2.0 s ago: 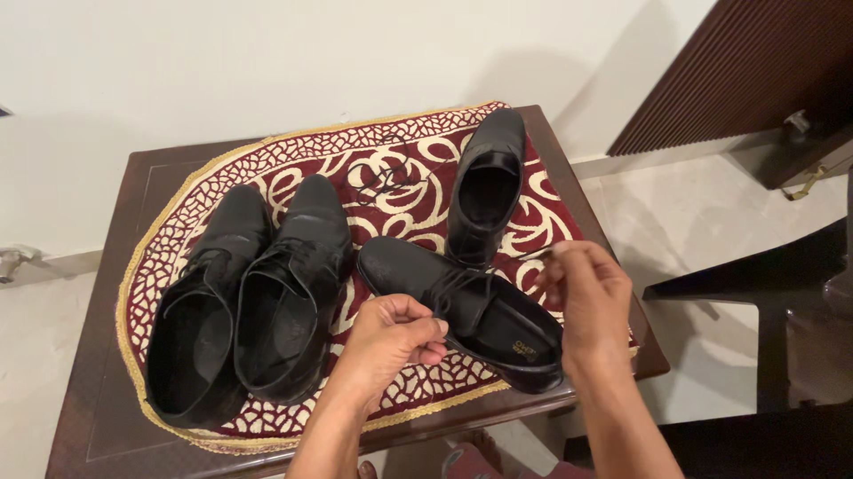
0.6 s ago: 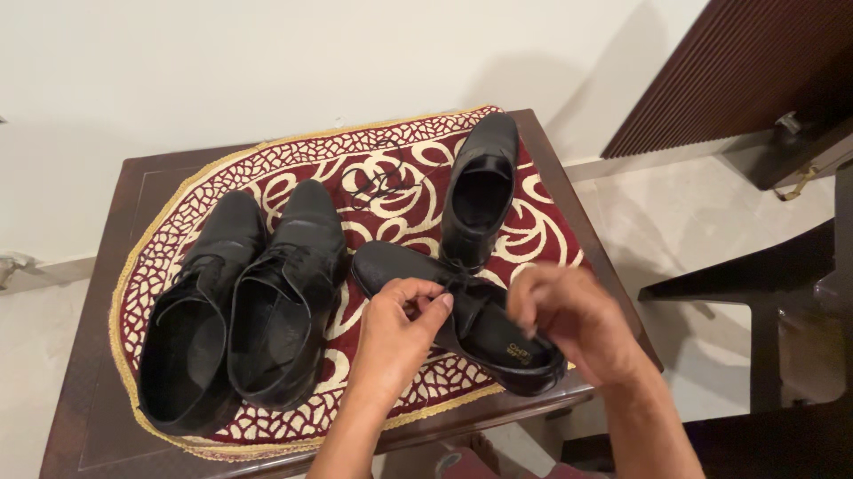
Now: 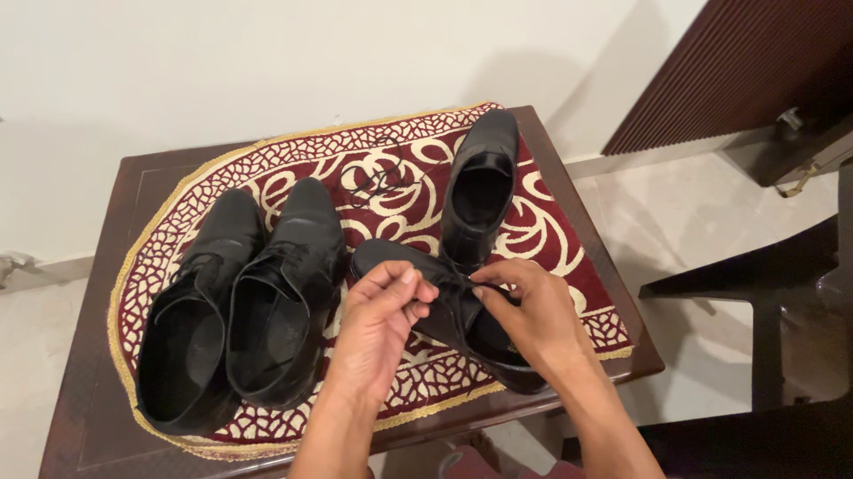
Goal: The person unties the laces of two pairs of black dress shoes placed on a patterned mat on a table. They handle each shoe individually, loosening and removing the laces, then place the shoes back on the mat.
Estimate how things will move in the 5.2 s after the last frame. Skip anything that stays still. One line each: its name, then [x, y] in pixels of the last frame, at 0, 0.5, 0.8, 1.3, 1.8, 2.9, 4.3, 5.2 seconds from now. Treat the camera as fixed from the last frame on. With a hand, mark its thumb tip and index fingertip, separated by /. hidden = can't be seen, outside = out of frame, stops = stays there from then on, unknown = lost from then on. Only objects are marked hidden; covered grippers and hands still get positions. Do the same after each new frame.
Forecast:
black shoelace: [445, 287] [447, 293] [443, 287] [450, 297] [436, 293] [455, 290] [428, 302] [441, 298]
left hand: [409, 272]/[416, 274] [427, 286]/[433, 295] [423, 288]/[432, 286] [429, 291]/[424, 303] [395, 267]/[397, 270] [446, 292]/[444, 283] [369, 262]/[381, 265] [443, 320]/[430, 302]
right hand: [478, 293]/[478, 275] [473, 298]/[471, 278] [461, 283]/[462, 277] [559, 240]/[506, 286] [477, 297]/[476, 279] [479, 286]/[480, 276] [463, 307]/[466, 293] [465, 317]/[457, 299]

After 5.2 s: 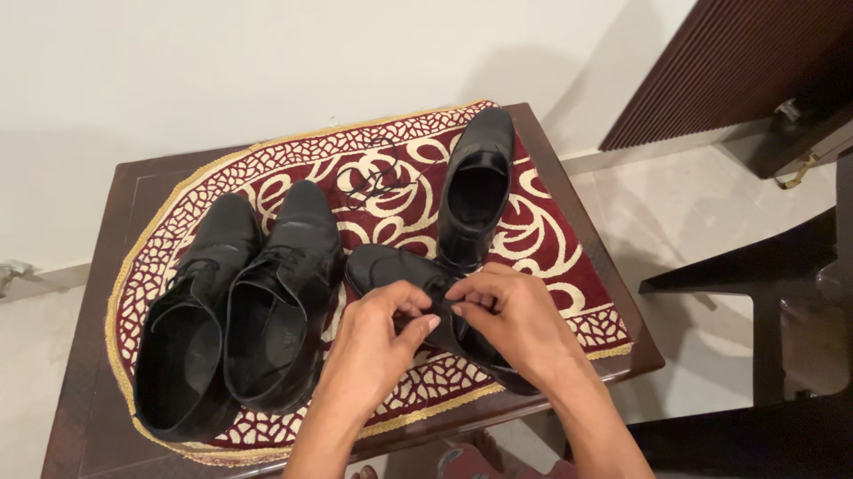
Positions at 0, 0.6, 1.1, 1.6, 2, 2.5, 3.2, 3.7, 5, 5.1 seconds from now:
black shoelace: [436, 297] [430, 301] [446, 291] [431, 298] [473, 281] [430, 295] [507, 271] [439, 288] [434, 305] [431, 303]
left hand: [438, 318]/[425, 301] [433, 334]/[414, 329] [437, 337]/[418, 328] [439, 336]/[420, 328] [442, 332]/[423, 324] [441, 334]/[422, 322] [451, 320]/[426, 319] [431, 295]/[429, 273] [430, 290]/[433, 307] [395, 278]/[394, 285]
right hand: [460, 315]/[452, 297] [451, 325]/[436, 301] [471, 286]/[476, 284] [445, 325]/[440, 310] [556, 242]/[552, 241] [445, 319]/[442, 310] [580, 230]/[576, 225] [465, 306]/[466, 280] stops

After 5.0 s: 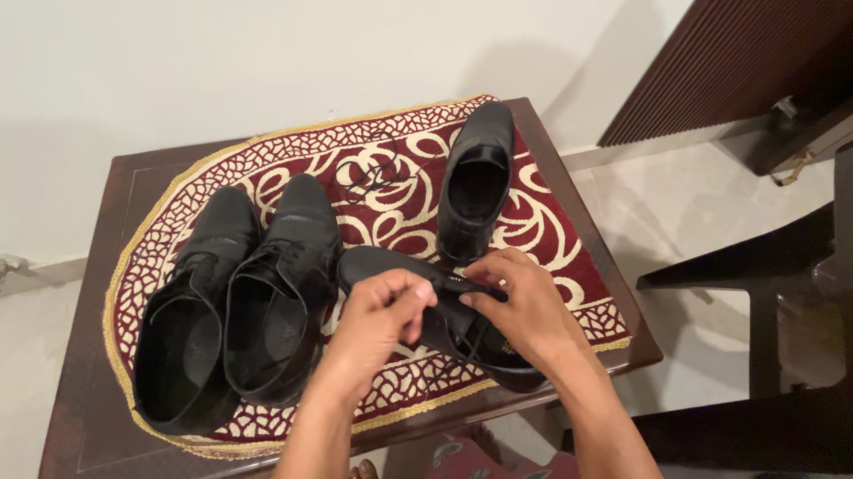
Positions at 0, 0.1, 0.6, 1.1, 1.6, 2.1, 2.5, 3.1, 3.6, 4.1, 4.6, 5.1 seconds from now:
black shoelace: [433, 299] [431, 297] [420, 300] [405, 305] [438, 285] [405, 274] [413, 297] [429, 285] [416, 278] [415, 289] [402, 290] [409, 282]
left hand: [429, 285]/[433, 302] [394, 272]/[393, 279] [408, 299]/[411, 315] [334, 262]/[326, 268] [431, 284]/[433, 265] [338, 240]/[349, 243] [344, 262]/[354, 265] [423, 291]/[414, 286] [400, 264]/[407, 280] [399, 271]/[383, 278] [362, 254]/[374, 276] [377, 270]/[383, 237]
right hand: [465, 302]/[466, 276] [461, 302]/[467, 276] [461, 289]/[462, 278] [476, 270]/[481, 267] [460, 301]/[460, 275] [467, 283]/[461, 272] [470, 277]/[467, 266] [468, 278]/[467, 269] [467, 278]/[469, 271] [470, 276]/[470, 268] [469, 275]/[470, 268] [473, 272]/[477, 266]

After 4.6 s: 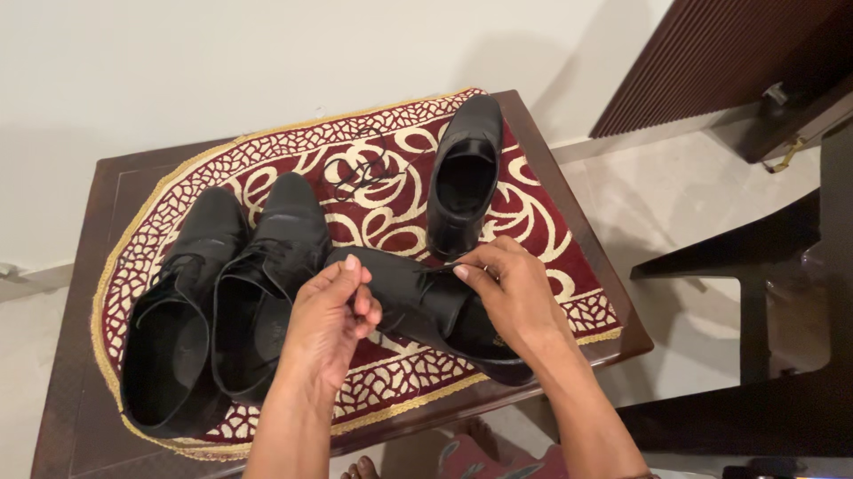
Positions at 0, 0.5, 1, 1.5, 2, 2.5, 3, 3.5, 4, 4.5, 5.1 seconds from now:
black shoelace: [395, 287] [401, 279] [380, 253] [387, 296] [417, 272] [420, 268] [422, 272] [386, 265] [422, 268] [345, 270] [412, 276]
left hand: [354, 251]/[366, 273] [369, 267]/[375, 235] [330, 253]/[336, 210] [327, 248]/[306, 213] [422, 279]/[420, 271] [418, 323]/[412, 291] [421, 285]/[413, 282] [351, 258]/[360, 257] [420, 273]/[414, 266] [273, 246]/[278, 244] [409, 261]/[390, 236]

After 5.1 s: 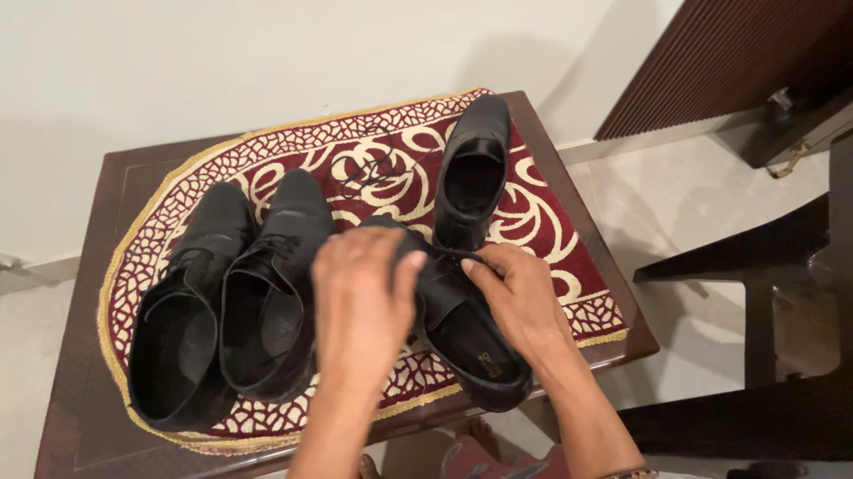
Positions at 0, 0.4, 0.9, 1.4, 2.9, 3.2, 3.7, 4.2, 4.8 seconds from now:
black dress shoe with gold insole logo: [444, 310] [452, 309] [450, 304] [433, 309] [436, 307] [435, 307] [436, 312] [461, 337] [615, 239]
black shoelace: [417, 273] [350, 305] [385, 306] [403, 308] [330, 288] [311, 300] [370, 319] [381, 339] [380, 325]
left hand: [414, 258]/[395, 233] [451, 271]/[442, 269] [371, 254]/[348, 223] [406, 301]/[398, 299] [286, 241]/[263, 203] [214, 237]/[187, 196] [356, 276]/[350, 269] [353, 290]/[354, 277] [376, 338]/[370, 320]
right hand: [470, 265]/[475, 264] [471, 263]/[477, 265] [471, 262]/[471, 259] [421, 301]/[440, 289] [431, 298]/[436, 290] [432, 297]/[438, 289] [452, 294]/[468, 258] [498, 311]/[489, 293] [650, 260]/[648, 241]

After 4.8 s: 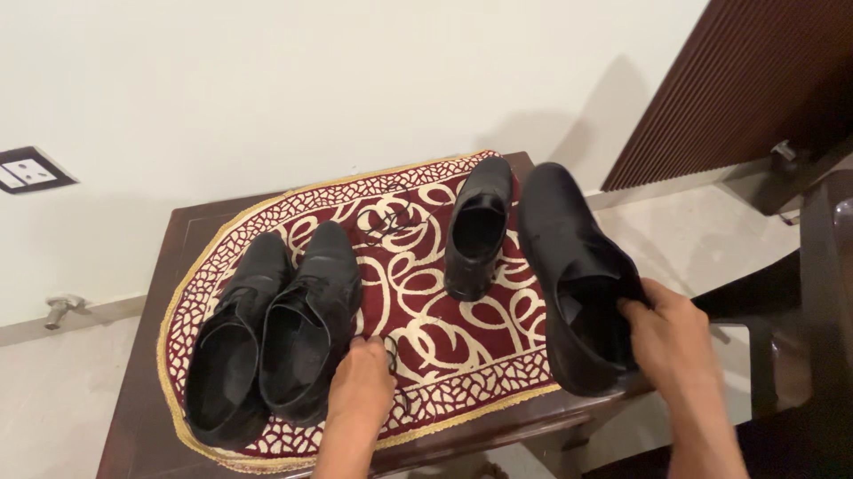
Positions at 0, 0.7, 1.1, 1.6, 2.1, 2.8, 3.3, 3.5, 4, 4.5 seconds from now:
black dress shoe with gold insole logo: [582, 282] [559, 276] [557, 274] [547, 272] [487, 281] stops
black shoelace: [388, 362] [409, 208] [423, 222] [399, 228] stops
black laced dress shoe: [311, 322] [311, 322] [311, 322] [323, 304] [328, 321] [381, 332] [404, 348] [405, 347] [393, 347] [393, 347]
left hand: [381, 373]/[377, 357] [410, 200]/[403, 195] [415, 230]/[411, 211] [335, 322]/[308, 313] [356, 360]/[352, 360] [413, 353]/[418, 346] [384, 355]/[361, 320] [397, 360]/[370, 333] [384, 358]/[375, 363] [373, 344]/[363, 361]
right hand: [626, 300]/[626, 283] [589, 301]/[595, 284] [581, 303]/[589, 280] [561, 272]/[566, 250] [433, 326]/[423, 311] [412, 322]/[412, 311] [441, 331]/[433, 305] [445, 340]/[433, 312] [423, 336]/[423, 354] [417, 334]/[411, 340]

